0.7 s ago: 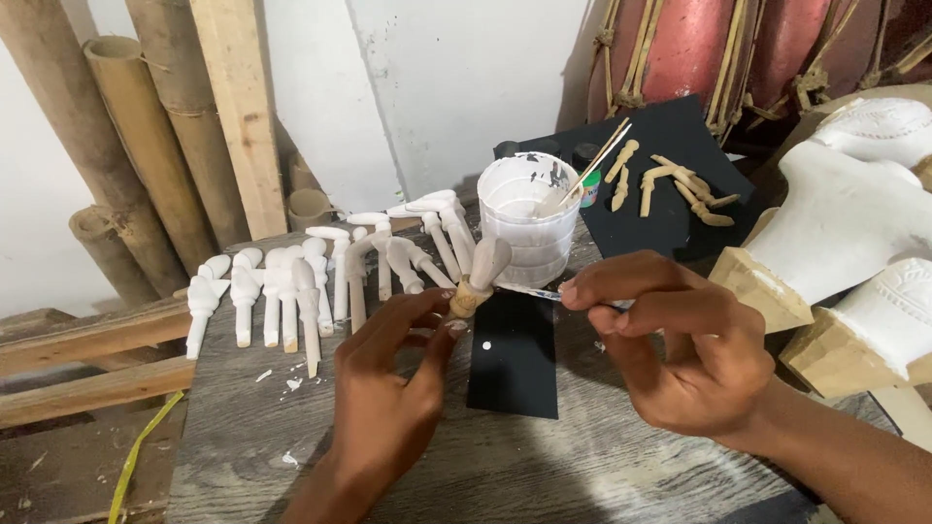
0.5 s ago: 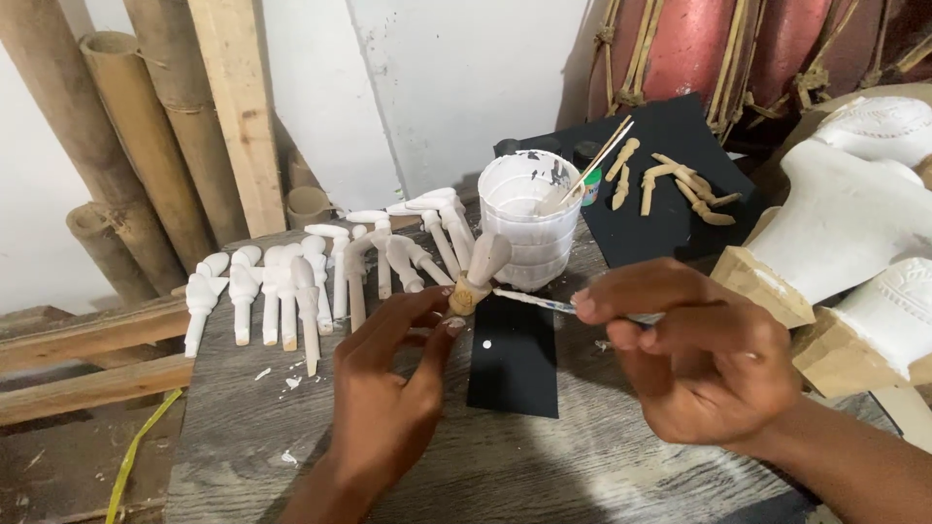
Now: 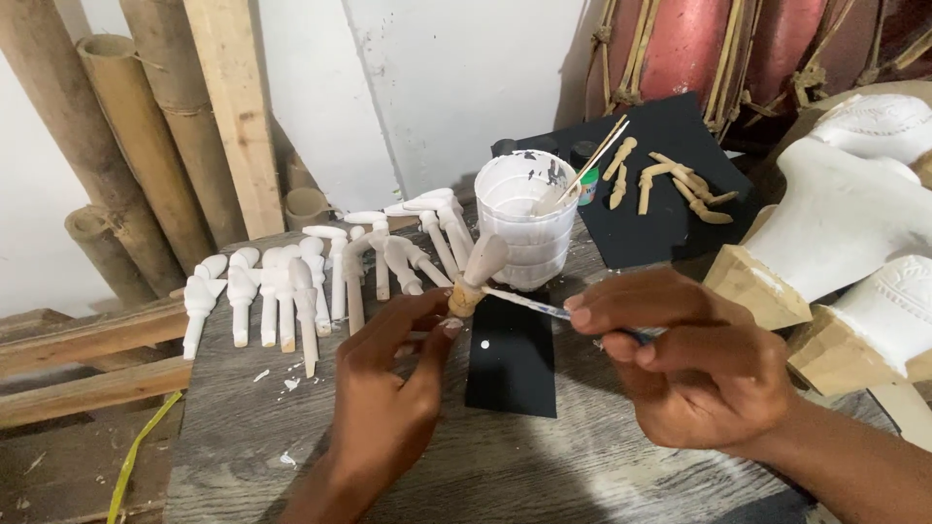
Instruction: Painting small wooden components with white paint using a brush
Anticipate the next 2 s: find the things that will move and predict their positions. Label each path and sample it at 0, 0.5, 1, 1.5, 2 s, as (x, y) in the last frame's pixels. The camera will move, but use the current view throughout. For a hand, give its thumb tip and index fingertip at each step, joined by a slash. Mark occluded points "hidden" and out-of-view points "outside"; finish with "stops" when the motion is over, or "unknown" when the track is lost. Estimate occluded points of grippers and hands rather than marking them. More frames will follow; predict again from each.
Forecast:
thin blue-handled paintbrush: (553, 311) (536, 322) (547, 306) (543, 316) (547, 309)
right hand: (617, 345)/(650, 357) (596, 352)/(612, 379) (595, 360)/(607, 380) (598, 351)/(623, 366) (599, 344)/(624, 353)

